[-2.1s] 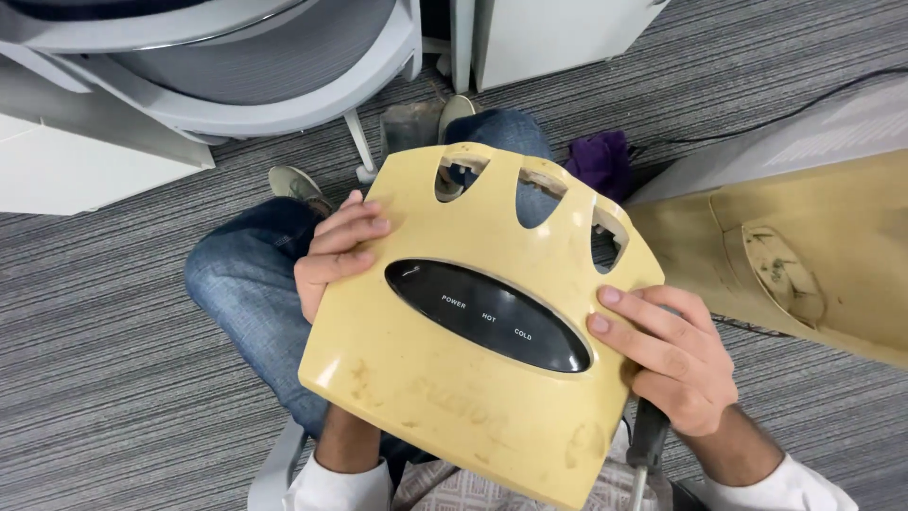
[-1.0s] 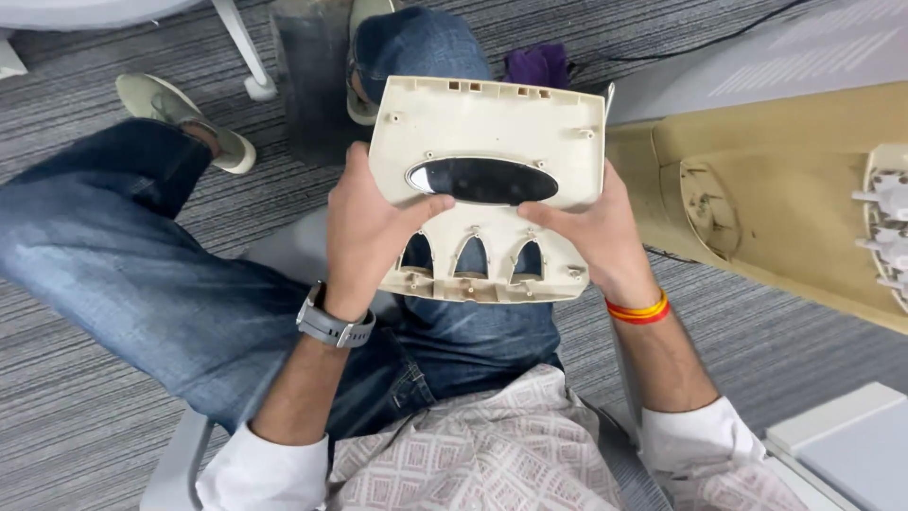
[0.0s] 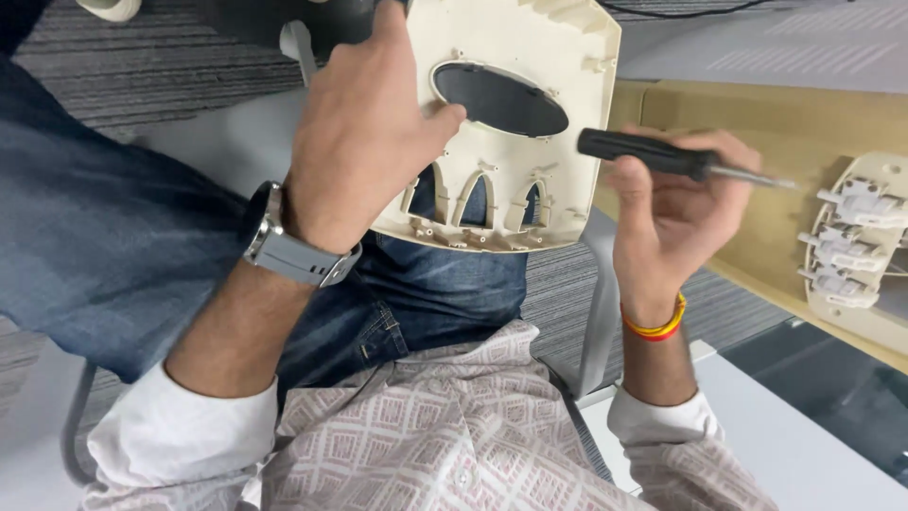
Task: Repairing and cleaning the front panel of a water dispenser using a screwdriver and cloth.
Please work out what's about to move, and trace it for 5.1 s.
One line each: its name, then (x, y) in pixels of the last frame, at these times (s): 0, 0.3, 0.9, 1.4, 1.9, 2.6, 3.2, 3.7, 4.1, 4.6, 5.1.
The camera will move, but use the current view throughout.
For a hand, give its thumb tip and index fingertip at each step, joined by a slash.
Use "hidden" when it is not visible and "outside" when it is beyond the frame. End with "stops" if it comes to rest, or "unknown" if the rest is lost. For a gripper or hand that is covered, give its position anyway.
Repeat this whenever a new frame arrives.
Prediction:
black-handled screwdriver: (678, 159) (628, 155) (708, 178) (644, 140) (700, 87) (640, 132) (610, 127) (656, 136) (635, 138) (611, 136) (591, 120)
left hand: (459, 110)/(394, 17) (450, 108)/(385, 6) (445, 108)/(382, 20) (441, 109)/(376, 20) (441, 112)/(371, 7) (442, 118)/(373, 24) (443, 120)/(381, 33) (445, 117)/(387, 37) (447, 121)/(394, 42) (450, 119)/(398, 31) (447, 123)/(404, 32)
right hand: (614, 159)/(671, 140) (575, 154)/(621, 133) (620, 151)/(667, 141) (582, 130)/(616, 122) (593, 84)/(649, 68) (574, 131)/(611, 117) (595, 120)/(606, 118) (588, 119)/(602, 106) (601, 122)/(614, 111) (596, 123)/(595, 102) (542, 116)/(556, 97)

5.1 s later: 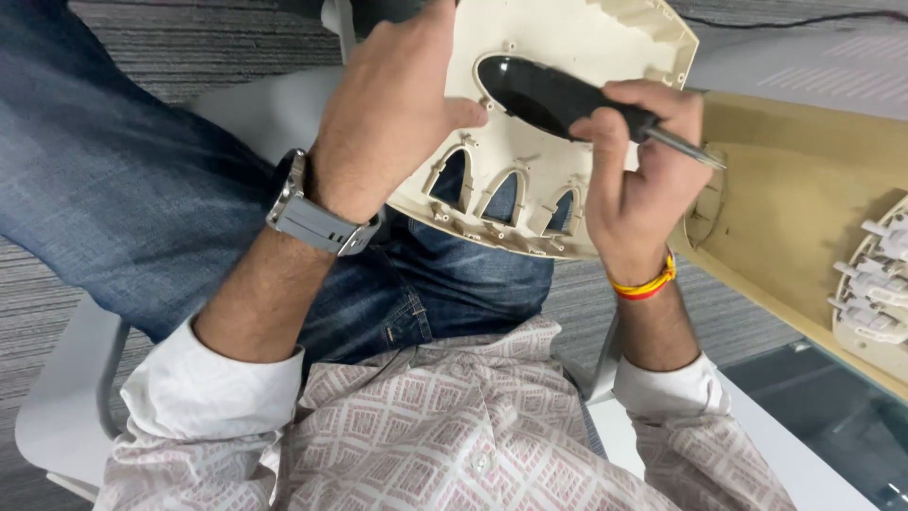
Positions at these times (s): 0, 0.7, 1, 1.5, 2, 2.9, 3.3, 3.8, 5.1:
yellow dispenser front panel: (539, 116) (534, 116) (536, 112) (551, 122) (576, 101) (604, 105) (710, 302) (818, 390) (539, 22)
black-handled screwdriver: (638, 124) (615, 104) (637, 90) (737, 176) (727, 165) (708, 145) (659, 463) (693, 478) (767, 243)
left hand: (485, 117)/(452, 20) (486, 115)/(454, 9) (484, 119)/(446, 33) (489, 89)/(489, 53) (493, 38)/(489, 55) (511, 51)/(504, 52) (480, 185)/(510, 126) (566, 252)/(638, 167) (371, 14)/(412, 32)
right hand: (587, 116)/(603, 97) (558, 99)/(576, 79) (594, 92)/(608, 75) (744, 144)/(731, 154) (631, 128)/(626, 108) (632, 150)/(653, 113) (677, 371)/(694, 418) (703, 389)/(728, 428) (744, 219)/(762, 245)

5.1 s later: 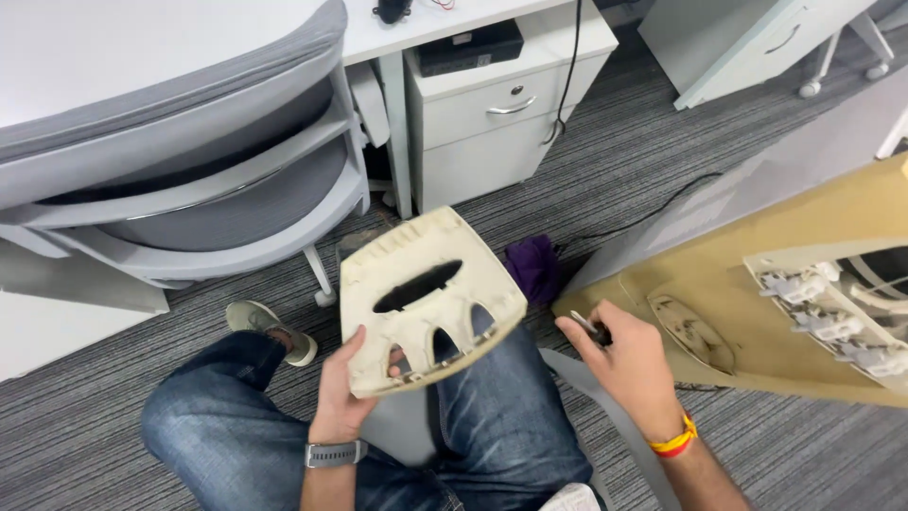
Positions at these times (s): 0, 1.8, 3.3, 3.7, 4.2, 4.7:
yellow dispenser front panel: (426, 298) hidden (265, 14) (288, 21) stops
black-handled screwdriver: (592, 328) (538, 382) (524, 380) (526, 295) (478, 216) (484, 301)
right hand: (562, 323)/(596, 330) (535, 385)/(549, 388) (514, 385)/(525, 372) (525, 319)/(514, 304) (487, 217)/(495, 169) outside

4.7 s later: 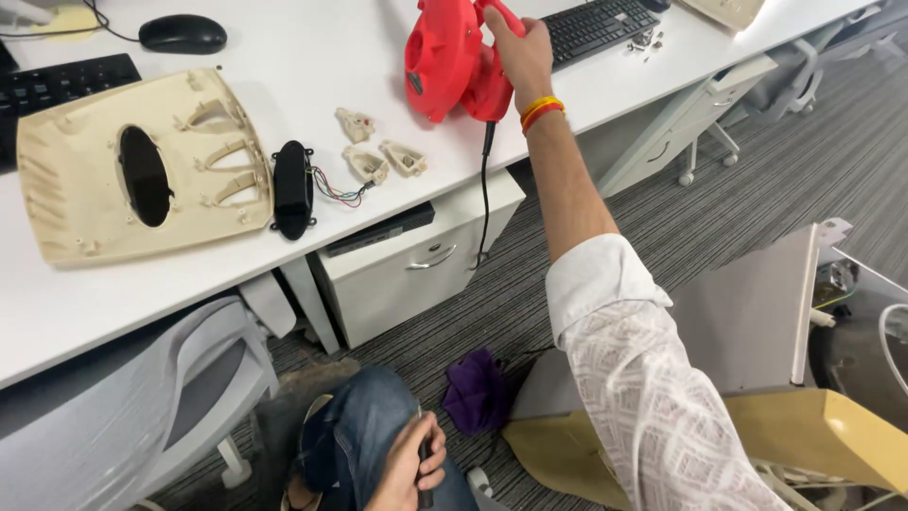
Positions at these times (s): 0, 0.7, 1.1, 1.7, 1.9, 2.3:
black-handled screwdriver: (424, 457) (427, 443) (428, 434) stops
red electric air blower: (457, 60) (478, 108) (528, 238) (589, 328) (588, 313) (598, 308)
left hand: (421, 409)/(429, 426) (436, 401)/(443, 420) (437, 394)/(442, 411) stops
right hand: (497, 8)/(533, 15) (531, 81)/(529, 94) (605, 201)/(603, 210) (686, 274)/(680, 282) (680, 260)/(680, 273) (698, 257)/(687, 275)

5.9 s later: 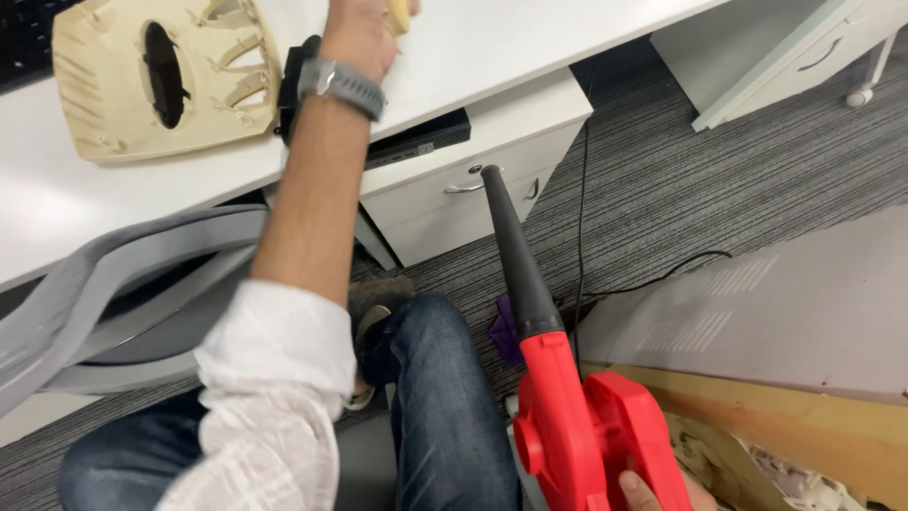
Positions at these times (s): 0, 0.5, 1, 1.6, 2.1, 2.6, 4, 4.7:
red electric air blower: hidden hidden hidden (599, 369) (625, 367) (691, 322) (624, 337) (653, 333)
bunch of small cream plastic tap levers: (399, 14) (402, 267) (410, 246) (420, 238) (458, 199) (422, 209) (455, 212) (429, 214)
left hand: outside (364, 253)/(386, 250) (368, 228)/(386, 234) (377, 224)/(398, 228) (425, 182)/(433, 186) (421, 213)/(399, 205) (400, 199)/(422, 217) (429, 223)/(394, 205)

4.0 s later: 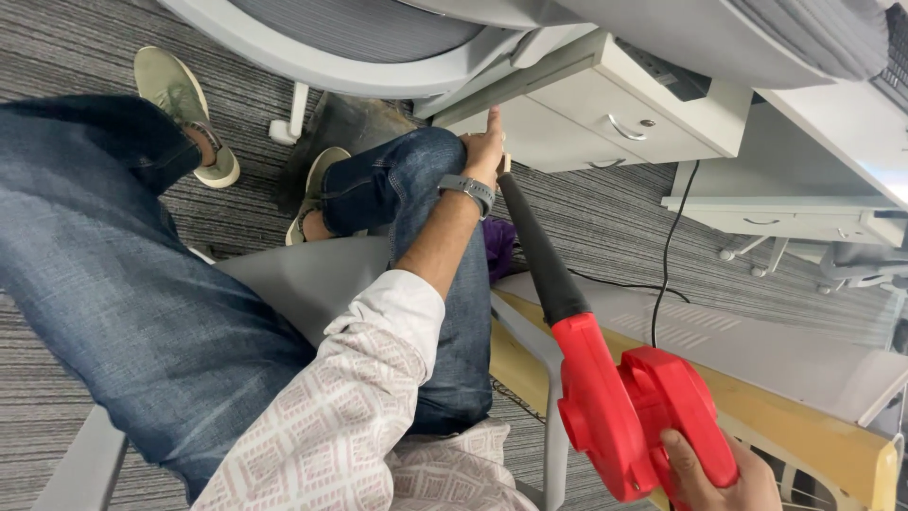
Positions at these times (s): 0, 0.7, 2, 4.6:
red electric air blower: (631, 405) (669, 423) (655, 430) hidden
bunch of small cream plastic tap levers: (505, 162) (530, 160) (558, 167) hidden
left hand: (495, 106)/(473, 133) (526, 169)/(525, 123) (547, 179)/(562, 158) (548, 183)/(531, 174)
right hand: (667, 436)/(681, 424) (709, 450)/(715, 421) (668, 460)/(672, 471) unknown

